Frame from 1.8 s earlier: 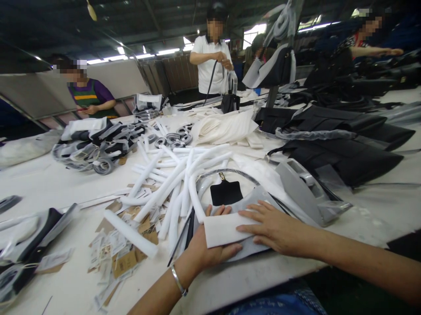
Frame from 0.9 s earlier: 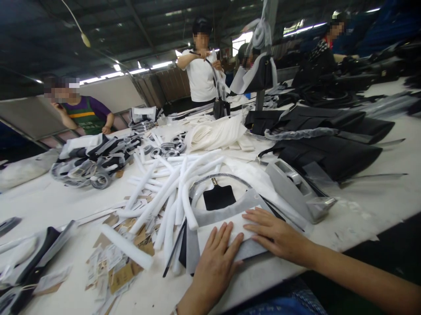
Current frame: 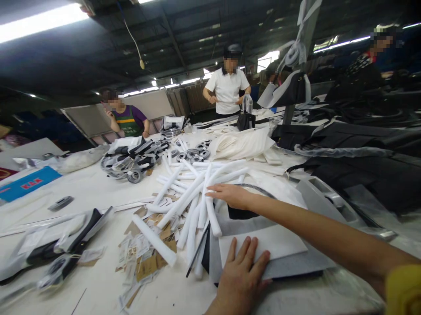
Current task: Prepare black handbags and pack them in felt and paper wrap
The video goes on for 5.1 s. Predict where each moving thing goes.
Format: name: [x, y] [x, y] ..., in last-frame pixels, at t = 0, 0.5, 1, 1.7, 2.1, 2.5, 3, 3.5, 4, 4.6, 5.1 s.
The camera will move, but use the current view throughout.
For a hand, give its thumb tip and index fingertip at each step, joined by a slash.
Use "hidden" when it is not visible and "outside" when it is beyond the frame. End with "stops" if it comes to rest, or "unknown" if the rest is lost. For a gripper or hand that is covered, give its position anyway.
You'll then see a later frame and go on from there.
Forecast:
black handbag with grey felt wrap: [260, 241] [260, 241] [261, 242] [256, 241] [257, 238] [257, 238] [254, 242] [245, 225] [238, 220] [240, 220] [245, 220]
white rectangular foam pad: [262, 245] [262, 245] [266, 242] [257, 243] [257, 242] [257, 242] [251, 244] [225, 224] [220, 219] [222, 216] [224, 219]
white foam tube: [209, 199] [236, 241] [289, 288] hidden hidden hidden hidden [255, 220] [245, 214] [246, 213] [253, 216]
left hand: [272, 282]/[269, 253] [264, 275]/[267, 251] [259, 263]/[271, 247] [254, 262]/[268, 250] [266, 266]/[278, 248] [258, 264]/[283, 251] [257, 261]/[278, 247] [233, 242]/[237, 217] [230, 236]/[227, 210] [231, 236]/[226, 210] [236, 241]/[232, 212]
right hand: [223, 197]/[209, 196] [270, 220]/[253, 207] [312, 300]/[286, 283] [302, 268]/[283, 252] [307, 268]/[284, 252] [339, 296]/[330, 293] [335, 293]/[333, 294] [306, 253]/[290, 240] [291, 230]/[283, 228] [268, 243]/[265, 222] outside/[254, 274]

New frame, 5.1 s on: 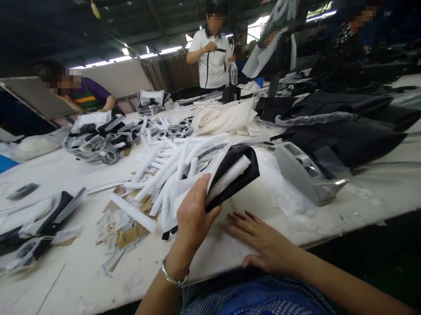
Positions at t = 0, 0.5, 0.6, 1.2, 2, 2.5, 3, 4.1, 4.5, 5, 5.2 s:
black handbag with grey felt wrap: [220, 182] [220, 184] [221, 184] [219, 184] [218, 191] [231, 207] stops
white rectangular foam pad: [201, 184] [201, 183] [203, 183] [202, 182] [207, 190] [232, 209] [232, 209] [232, 209] [266, 150] [264, 155] [264, 155]
white foam tube: [229, 178] [230, 180] [232, 181] [228, 181] [240, 190] hidden hidden hidden hidden hidden hidden
left hand: [213, 202]/[208, 175] [210, 205]/[209, 176] [211, 205]/[211, 177] [208, 204]/[208, 177] [214, 208]/[221, 183] [241, 227]/[253, 216] [242, 226]/[252, 216] [245, 228]/[254, 217] [246, 228]/[252, 218] [237, 232]/[244, 218] unknown

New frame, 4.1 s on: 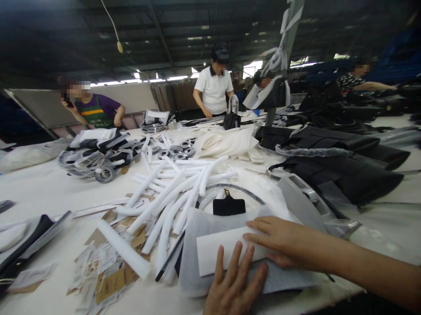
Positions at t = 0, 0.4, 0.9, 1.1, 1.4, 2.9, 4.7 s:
black handbag with grey felt wrap: [240, 247] [240, 247] [240, 247] [240, 247] [240, 247] [239, 261] [244, 265]
white rectangular foam pad: [238, 248] [272, 181] [269, 187] stops
left hand: [257, 279]/[267, 265] [259, 280]/[265, 266] [246, 281]/[253, 262] unknown
right hand: [273, 250]/[245, 235] [260, 209]/[247, 197] [255, 277]/[241, 238] unknown

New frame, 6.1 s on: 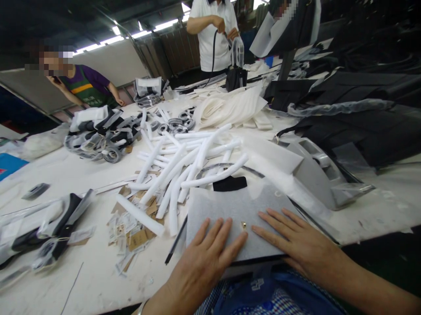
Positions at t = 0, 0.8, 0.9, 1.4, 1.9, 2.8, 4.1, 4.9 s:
white foam tube: [217, 176] [217, 176] [217, 176] [217, 176] [217, 176] [217, 176] [216, 172] [188, 165]
left hand: [229, 257]/[241, 234] [230, 263]/[238, 235] [228, 262]/[237, 236] [220, 247]/[229, 242] [217, 215]/[225, 207] [221, 193]/[221, 198] [240, 246]/[239, 211] [239, 246]/[238, 212]
right hand: [289, 244]/[254, 227] [264, 249]/[252, 227] [267, 238]/[251, 225] [272, 242]/[259, 230] [256, 206]/[243, 197] [248, 190]/[241, 189] [237, 190]/[234, 182] [223, 173]/[221, 167]

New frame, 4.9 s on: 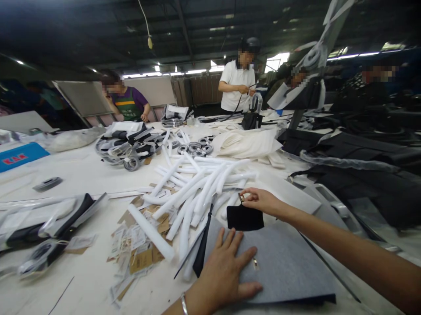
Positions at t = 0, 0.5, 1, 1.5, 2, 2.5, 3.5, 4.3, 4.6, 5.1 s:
white rectangular foam pad: [289, 192] [289, 192] [289, 192] [289, 192] [292, 195] [256, 226] [259, 266] [267, 265] [267, 265] [273, 260]
white foam tube: [225, 173] [225, 173] [225, 173] [225, 173] [225, 173] [225, 173] [225, 173] [221, 176] [222, 174] outside
left hand: [259, 293]/[258, 249] [262, 292]/[255, 253] [261, 300]/[261, 273] [261, 299]/[262, 275] [262, 286]/[259, 271] [256, 301]/[261, 274] outside/[262, 305] [262, 280]/[267, 269] [254, 286]/[267, 266] [258, 285]/[274, 266]
right hand: [242, 203]/[239, 196] [271, 257]/[249, 253] [268, 264]/[249, 257] [256, 258]/[255, 268] [273, 202]/[266, 195] [286, 240]/[268, 230] [282, 289]/[254, 272] [225, 178]/[224, 172] [236, 175]/[234, 167] outside

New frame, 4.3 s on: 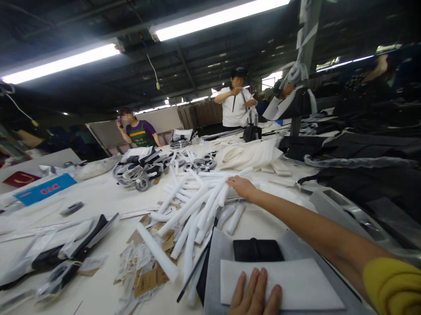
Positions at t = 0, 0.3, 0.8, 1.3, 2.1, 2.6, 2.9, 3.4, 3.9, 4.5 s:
white rectangular foam pad: [276, 284] [276, 284] [282, 274] [276, 273] [273, 271] [275, 271] [277, 271] [269, 279] [271, 279] [267, 278]
white foam tube: [225, 188] [225, 188] outside outside outside outside outside hidden hidden hidden
left hand: [272, 300]/[277, 286] [265, 310]/[276, 283] [267, 305]/[283, 281] [271, 309]/[279, 276] outside/[276, 273] outside/[279, 271] outside/[277, 272] [259, 304]/[279, 284] [268, 307]/[290, 286] [266, 304]/[290, 286]
right hand: [227, 190]/[226, 184] [235, 184]/[232, 177] outside outside outside outside outside outside/[304, 300] outside outside

